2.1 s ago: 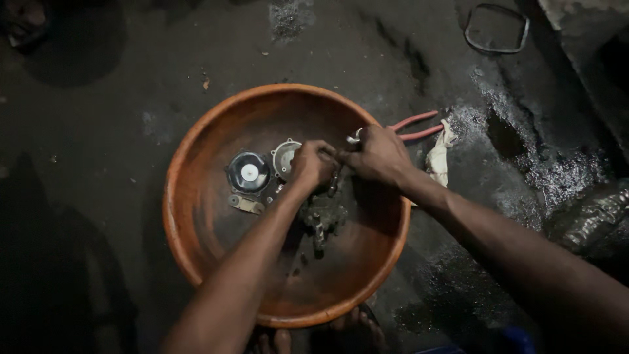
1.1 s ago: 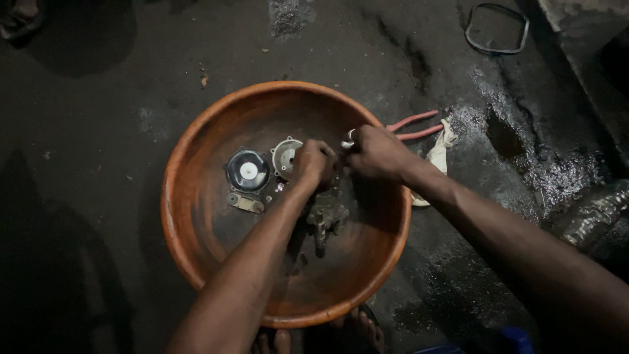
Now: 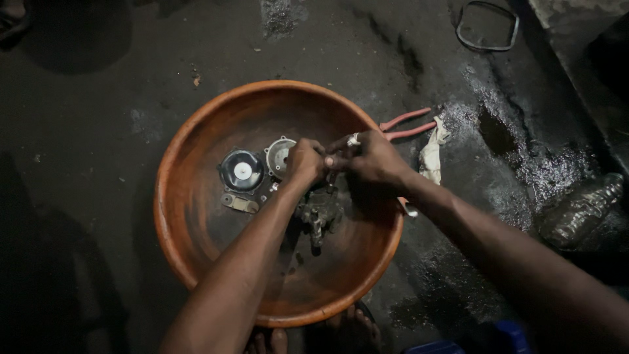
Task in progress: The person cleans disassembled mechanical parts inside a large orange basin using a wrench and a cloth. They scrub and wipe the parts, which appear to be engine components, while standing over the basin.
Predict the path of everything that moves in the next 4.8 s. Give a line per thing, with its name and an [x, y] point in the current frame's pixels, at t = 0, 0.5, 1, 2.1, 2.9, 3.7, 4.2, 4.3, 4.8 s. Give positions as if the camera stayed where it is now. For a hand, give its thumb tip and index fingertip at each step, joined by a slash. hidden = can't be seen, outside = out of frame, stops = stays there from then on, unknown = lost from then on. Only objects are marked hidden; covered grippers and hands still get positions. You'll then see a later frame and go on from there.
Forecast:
silver ring wrench: [374, 187] [373, 180] [374, 185] [376, 185] [377, 178] [376, 180] [375, 177] [375, 177] [385, 179]
right hand: [334, 161]/[333, 153] [337, 153]/[330, 141] [337, 160]/[331, 150] [337, 158]/[335, 149] [333, 153]/[332, 143] [334, 152]/[323, 141] [332, 153]/[329, 142] [336, 151]/[324, 135] [345, 148]/[330, 146]

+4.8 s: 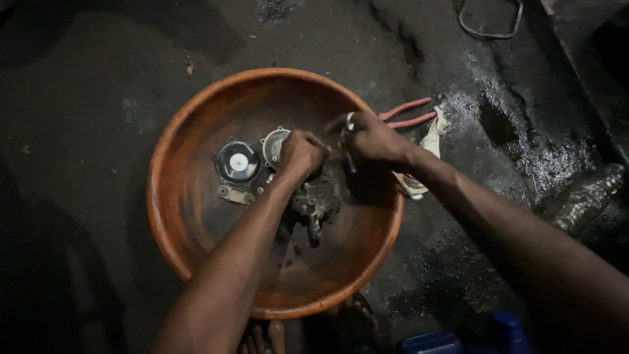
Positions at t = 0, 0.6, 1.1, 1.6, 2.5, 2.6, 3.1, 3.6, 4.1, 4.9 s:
silver ring wrench: [385, 173] [371, 170] [378, 167] [383, 161] [394, 155] [391, 156] [390, 162] [376, 136] [395, 163] [371, 157]
dark greasy carburetor body: [316, 199] [315, 194] [315, 197] [318, 200] [314, 204] [313, 204] [315, 204] [320, 217] [313, 220] [304, 220]
left hand: [328, 151]/[321, 151] [321, 141]/[321, 143] [320, 147]/[327, 141] [321, 156]/[324, 143] [324, 162]/[323, 156] [324, 164]/[324, 158] [332, 156]/[328, 149] [345, 186]/[328, 163] [346, 199]/[336, 187] [318, 204]/[322, 186]
right hand: [345, 141]/[330, 138] [327, 165]/[345, 157] [329, 137]/[339, 141] [321, 146]/[349, 145] [331, 149]/[345, 135] [333, 143]/[341, 137] [335, 140]/[344, 142] [332, 168]/[341, 155] [350, 174]/[358, 167] [329, 181]/[337, 174]

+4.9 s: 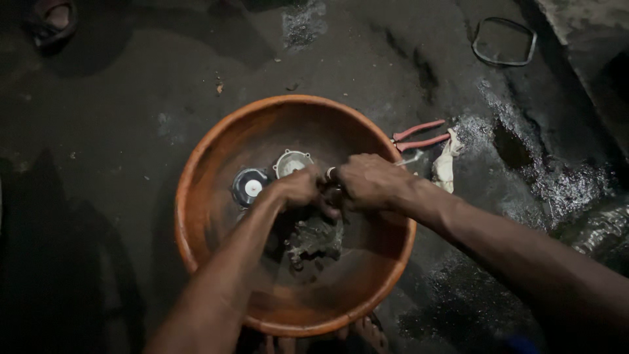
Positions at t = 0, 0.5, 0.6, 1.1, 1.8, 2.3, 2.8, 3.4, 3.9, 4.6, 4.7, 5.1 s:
silver ring wrench: [383, 173] [400, 177] [402, 181] [404, 177] [405, 177] [408, 178] [404, 175] [416, 185] [418, 177] [405, 174] [410, 178] [405, 182]
dark greasy carburetor body: [316, 232] [325, 226] [326, 223] [323, 221] [323, 220] [325, 220] [325, 219] [321, 224] [323, 225] [323, 222] [326, 223] [324, 231]
left hand: [330, 217]/[335, 199] [357, 201]/[360, 190] [356, 204]/[358, 194] [347, 193]/[350, 180] [359, 201]/[363, 192] [358, 204]/[360, 195] [355, 200]/[359, 194] [352, 207]/[358, 193] [354, 208]/[339, 195] [355, 204]/[354, 196] [359, 205]/[361, 195] [359, 213]/[362, 205]
right hand: [343, 195]/[350, 189] [367, 180]/[383, 176] [365, 176]/[387, 181] [362, 181]/[377, 178] [367, 185]/[359, 173] [377, 187]/[368, 178] [374, 192]/[362, 183] [359, 184]/[375, 184] [354, 183]/[375, 182] [373, 189]/[364, 180] [362, 192]/[369, 179] [376, 195]/[369, 181]

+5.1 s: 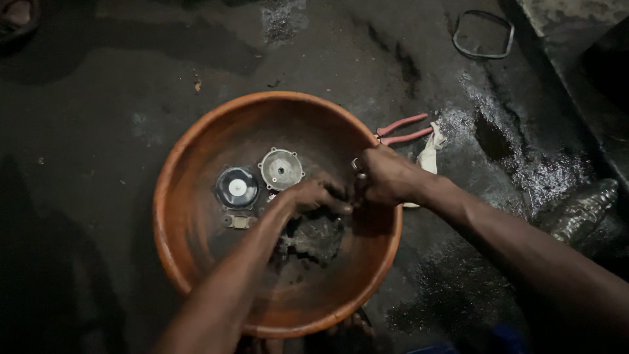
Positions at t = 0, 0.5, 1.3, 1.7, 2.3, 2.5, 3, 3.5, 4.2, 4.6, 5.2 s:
silver ring wrench: [395, 181] [391, 187] [389, 188] [389, 185] [390, 180] [389, 187] [415, 183] [406, 191] [402, 207] [405, 194] [380, 157]
dark greasy carburetor body: [314, 232] [315, 234] [315, 238] [313, 238] [310, 231] [313, 231] [317, 232] [319, 227] [318, 223] [319, 217] [320, 212]
left hand: [350, 213]/[352, 204] [336, 218]/[338, 206] [341, 224]/[335, 192] [334, 229]/[332, 189] [317, 203]/[323, 177] [335, 196]/[337, 175] [349, 203]/[352, 198] [346, 198]/[337, 187] [352, 192]/[345, 186] [341, 188]/[346, 183] [334, 175]/[328, 173]
right hand: [366, 194]/[359, 180] [345, 197]/[348, 187] [342, 196]/[344, 188] [343, 184]/[350, 177] [356, 168]/[365, 166] [343, 182]/[357, 173] [353, 167]/[361, 176] [359, 183]/[366, 182] [350, 193]/[357, 192] [341, 180]/[355, 192] [339, 168]/[345, 163]

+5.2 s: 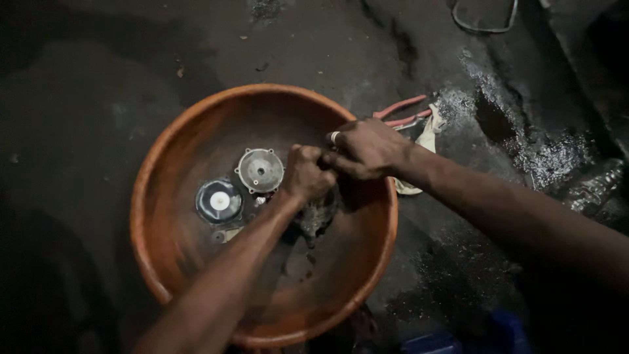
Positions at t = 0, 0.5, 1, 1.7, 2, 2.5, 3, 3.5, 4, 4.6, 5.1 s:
silver ring wrench: [377, 146] [403, 170] [367, 232] [387, 141] [386, 222] [367, 134] [303, 143] [401, 185] [294, 175] [363, 141] [407, 157]
dark greasy carburetor body: [316, 205] [311, 211] [318, 211] [314, 211] [315, 211] [314, 210] [314, 215] [313, 212] [316, 212] [315, 215] [311, 216]
left hand: [330, 165]/[323, 164] [345, 192]/[340, 180] [333, 191]/[342, 180] [350, 194]/[340, 174] [343, 185]/[345, 177] [345, 193]/[341, 173] [350, 198]/[334, 184] [347, 188]/[339, 174] [350, 189]/[347, 184] [342, 196]/[337, 180] [341, 197]/[336, 176]
right hand: [333, 159]/[340, 152] [358, 145]/[359, 152] [349, 171]/[344, 189] [346, 144]/[354, 147] [345, 170]/[349, 190] [345, 157]/[345, 147] [272, 139]/[292, 132] [384, 204]/[382, 189] [323, 161]/[302, 165] [360, 170]/[348, 155] [336, 183]/[358, 175]

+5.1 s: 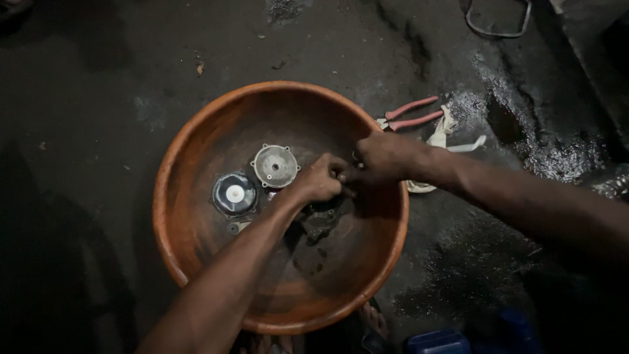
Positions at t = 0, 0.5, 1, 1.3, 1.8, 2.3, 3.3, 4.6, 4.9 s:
silver ring wrench: [418, 155] [407, 170] [405, 171] [404, 166] [402, 161] [419, 156] [406, 165] [411, 159] [406, 140]
left hand: [350, 194]/[345, 173] [353, 190]/[339, 170] [339, 189]/[340, 166] [343, 196]/[343, 180] [342, 194]/[334, 165] [350, 194]/[339, 171] [345, 183]/[347, 167] [340, 194]/[335, 163] [337, 187]/[347, 153]
right hand: [347, 179]/[368, 172] [342, 187]/[363, 176] [366, 185]/[362, 174] [363, 179]/[357, 173] [371, 182]/[365, 172] [344, 174]/[368, 170] [336, 176]/[356, 163] [351, 163]/[365, 159] [364, 144]/[368, 138]

